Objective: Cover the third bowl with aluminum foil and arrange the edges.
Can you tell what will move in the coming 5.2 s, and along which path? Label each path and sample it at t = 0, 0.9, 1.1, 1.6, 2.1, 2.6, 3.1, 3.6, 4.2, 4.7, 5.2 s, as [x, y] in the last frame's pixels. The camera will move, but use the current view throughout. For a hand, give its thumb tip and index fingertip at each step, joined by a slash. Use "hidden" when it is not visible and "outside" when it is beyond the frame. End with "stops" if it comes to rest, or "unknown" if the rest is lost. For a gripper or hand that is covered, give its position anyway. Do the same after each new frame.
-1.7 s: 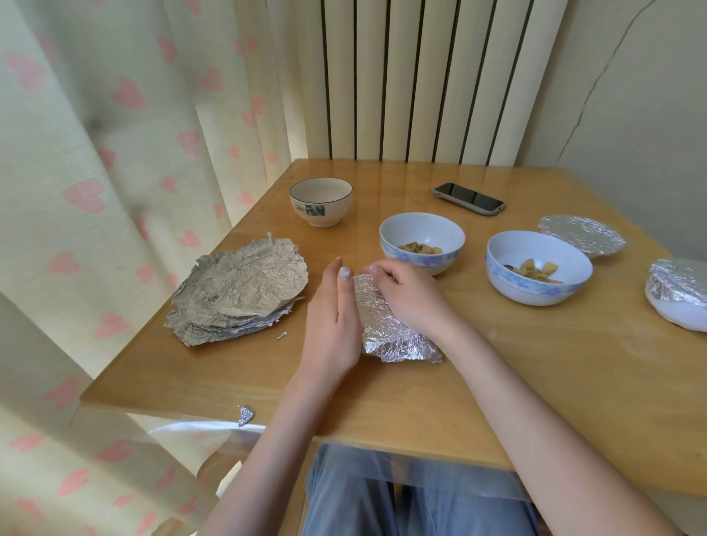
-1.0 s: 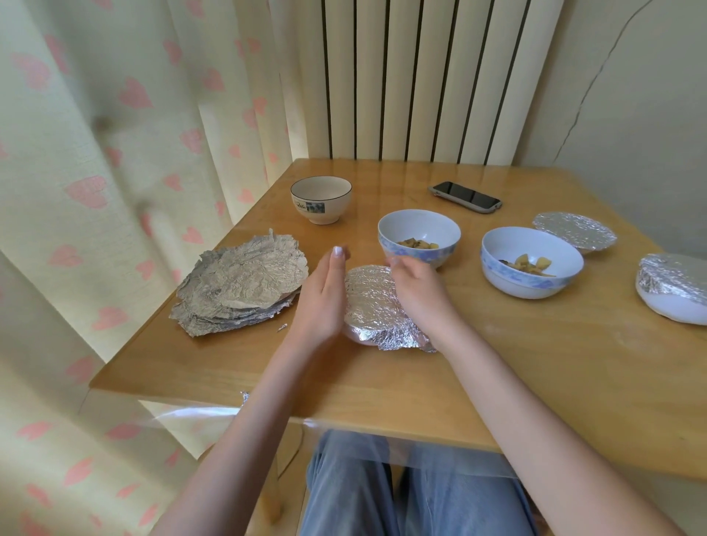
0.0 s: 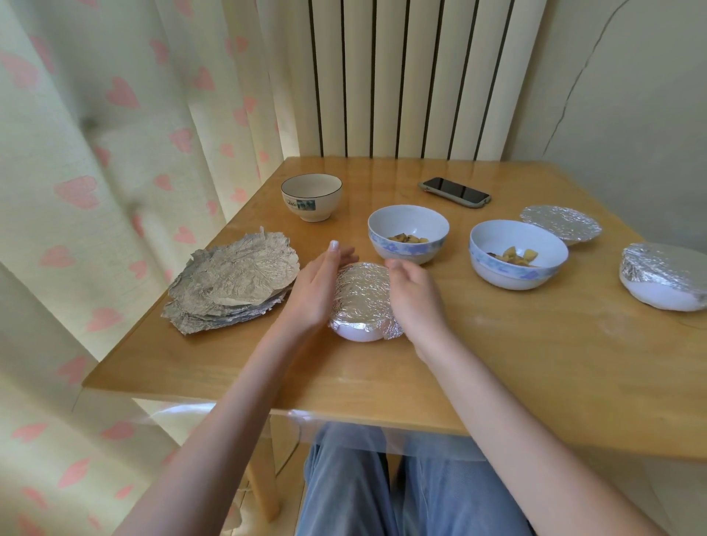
small white bowl covered with aluminum foil: [363, 302] [362, 310] [358, 308] [366, 311] [360, 311] [360, 312] [357, 315] stops
left hand: [334, 236]/[355, 248] [323, 238]/[345, 240] [318, 241]/[353, 253] [298, 265]/[322, 260] [317, 247]/[348, 256] [297, 246]/[324, 246] [299, 255]/[333, 261] [324, 240]/[357, 252] [313, 260]/[350, 282] [300, 260]/[340, 276] [311, 261]/[351, 283]
right hand: [397, 260]/[382, 266] [410, 267]/[390, 277] [402, 273]/[386, 276] [426, 256]/[392, 266] [405, 276]/[393, 275] [429, 271]/[410, 273] [411, 273]/[385, 302] [373, 255]/[374, 291] [392, 270]/[377, 295] [390, 256]/[374, 271] [403, 276]/[374, 275]

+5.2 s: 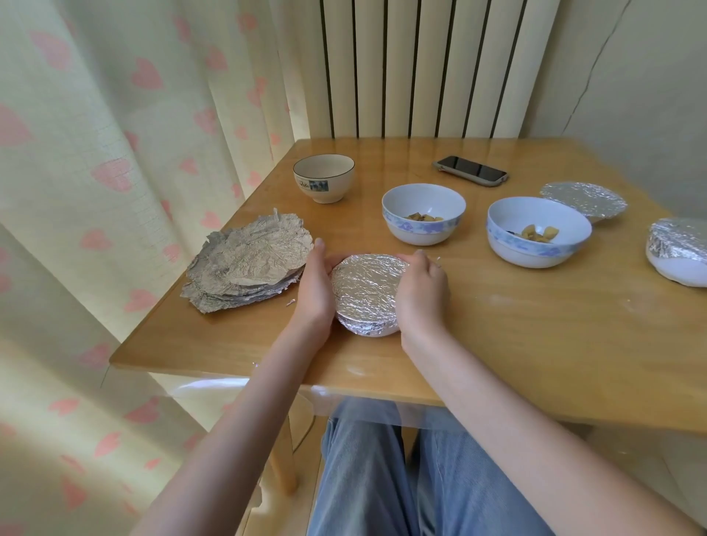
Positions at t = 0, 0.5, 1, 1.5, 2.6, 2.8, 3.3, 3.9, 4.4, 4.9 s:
small white bowl covered with aluminum foil: [369, 293] [376, 280] [374, 280] [376, 281] [380, 281] [383, 281] [381, 282] [392, 280] [393, 281] [387, 284]
left hand: [325, 240]/[366, 261] [298, 243]/[330, 245] [311, 238]/[364, 245] [306, 240]/[340, 243] [336, 220]/[375, 237] [374, 236]/[373, 200] [410, 336]/[447, 258] [414, 319]/[456, 276] [416, 319]/[453, 283] [404, 335]/[442, 236]
right hand: [419, 254]/[389, 254] [428, 222]/[395, 234] [417, 240]/[383, 237] [442, 246]/[418, 243] [435, 217]/[394, 234] [466, 245]/[445, 240] [454, 296]/[445, 279] [410, 305]/[427, 298] [416, 305]/[442, 294] [413, 317]/[431, 302]

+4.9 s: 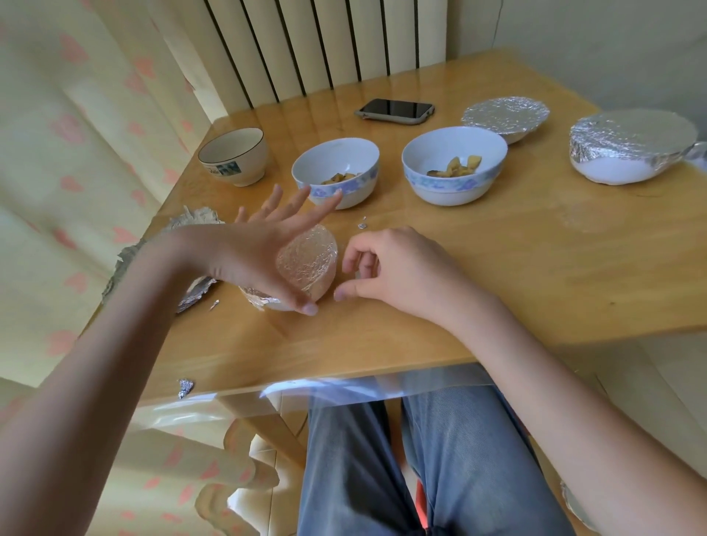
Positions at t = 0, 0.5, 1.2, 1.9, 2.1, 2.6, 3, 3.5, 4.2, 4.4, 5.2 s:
small white bowl covered with aluminum foil: [289, 266] [289, 267] [284, 273] [284, 279] [282, 278] [281, 276] [273, 279] stops
left hand: [315, 317]/[343, 198] [303, 316]/[353, 259] [321, 308]/[345, 249] [312, 328]/[347, 240] [311, 326]/[349, 243] [311, 321]/[346, 246] [307, 329]/[308, 199] [296, 324]/[332, 215] [279, 336]/[343, 252] [281, 336]/[342, 255] [283, 332]/[338, 251]
right hand: [327, 294]/[347, 272] [326, 279]/[340, 270] [331, 252]/[354, 245] [319, 285]/[338, 273] [322, 278]/[340, 269] [323, 265]/[343, 254] [325, 281]/[343, 266] [296, 314]/[325, 286] [301, 308]/[328, 286] [290, 288]/[311, 276] [291, 297]/[334, 275]

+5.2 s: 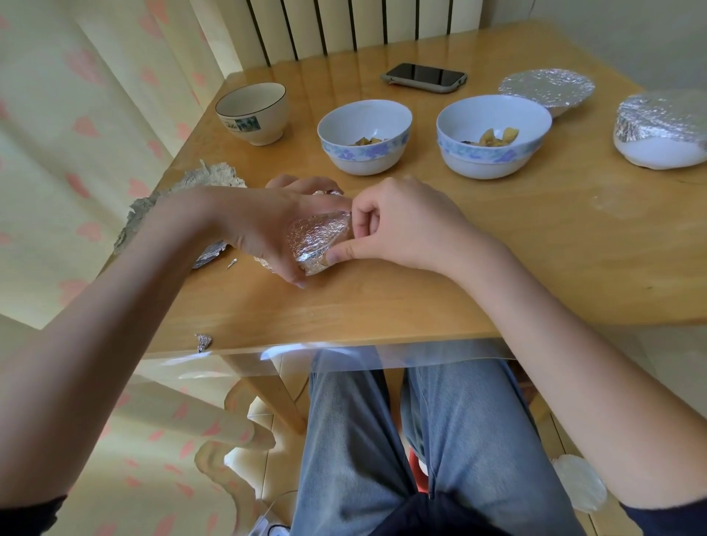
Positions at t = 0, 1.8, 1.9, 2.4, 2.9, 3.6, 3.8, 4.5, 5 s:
small white bowl covered with aluminum foil: [304, 233] [289, 235] [288, 235] [286, 245] [286, 245] [288, 243] [288, 243] [282, 245] [282, 247]
left hand: [306, 295]/[370, 214] [291, 304]/[346, 227] [305, 287]/[351, 212] [314, 301]/[350, 174] [306, 309]/[355, 178] [310, 294]/[349, 207] [312, 294]/[351, 208] [288, 298]/[341, 218] [288, 300]/[345, 227]
right hand: [320, 258]/[363, 240] [321, 243]/[371, 230] [319, 243]/[371, 228] [332, 273]/[357, 253] [350, 247]/[360, 232] [330, 290]/[317, 225] [328, 287]/[323, 220] [310, 261]/[331, 237] [323, 247]/[342, 232]

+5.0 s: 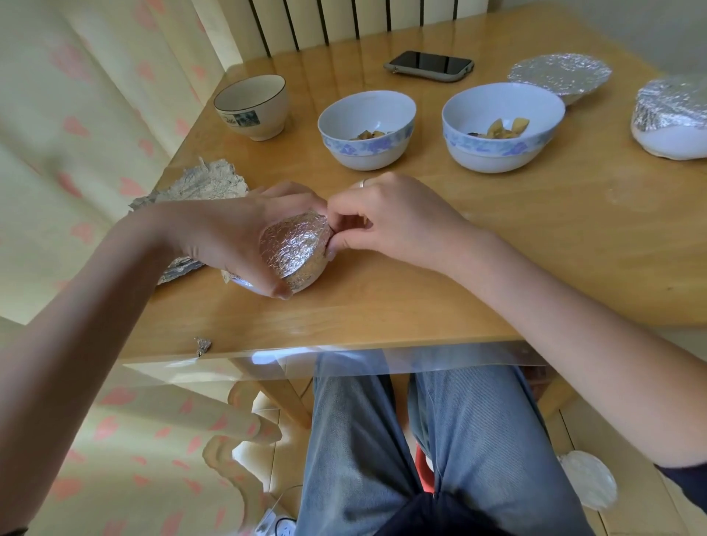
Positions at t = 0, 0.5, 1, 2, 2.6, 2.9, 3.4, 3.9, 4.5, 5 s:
left hand: [288, 304]/[346, 227] [290, 311]/[352, 244] [311, 315]/[361, 194] [310, 311]/[354, 235] [338, 288]/[347, 212] [308, 319]/[347, 184] [238, 140]/[280, 138] [216, 179]/[273, 193] [191, 189]/[257, 194] [202, 195]/[268, 199]
right hand: [324, 247]/[344, 232] [323, 255]/[359, 211] [313, 289]/[347, 258] [314, 273]/[356, 237] [328, 261]/[368, 248] [314, 275]/[349, 252] [356, 223]/[363, 233] [293, 188]/[301, 225] [338, 183]/[318, 196] [337, 221]/[314, 211]

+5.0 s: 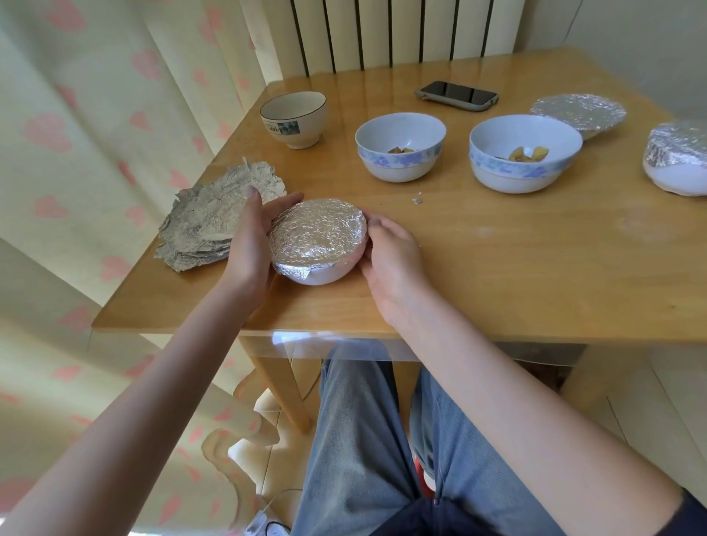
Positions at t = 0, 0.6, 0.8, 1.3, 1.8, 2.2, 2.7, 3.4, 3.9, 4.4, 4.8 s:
small white bowl covered with aluminum foil: [317, 241] [318, 242] [318, 241] [316, 242] [321, 243] [323, 243] [321, 243] [338, 227] stops
left hand: [252, 187]/[307, 197] [256, 187]/[307, 198] [256, 189]/[306, 200] [257, 192]/[305, 200] [315, 242]/[287, 193] [336, 275]/[293, 197] [341, 289]/[258, 188] [242, 201]/[250, 189] [361, 260]/[399, 210] [358, 261]/[398, 211] [365, 234]/[378, 156]
right hand: [367, 222]/[349, 211] [362, 228]/[352, 214] [376, 226]/[361, 211] [363, 209]/[347, 202] [357, 221]/[363, 205] [352, 232]/[353, 217] [356, 232]/[340, 222] [418, 208]/[411, 209] [379, 272]/[386, 221] [371, 257]/[385, 200] [402, 217]/[407, 189]

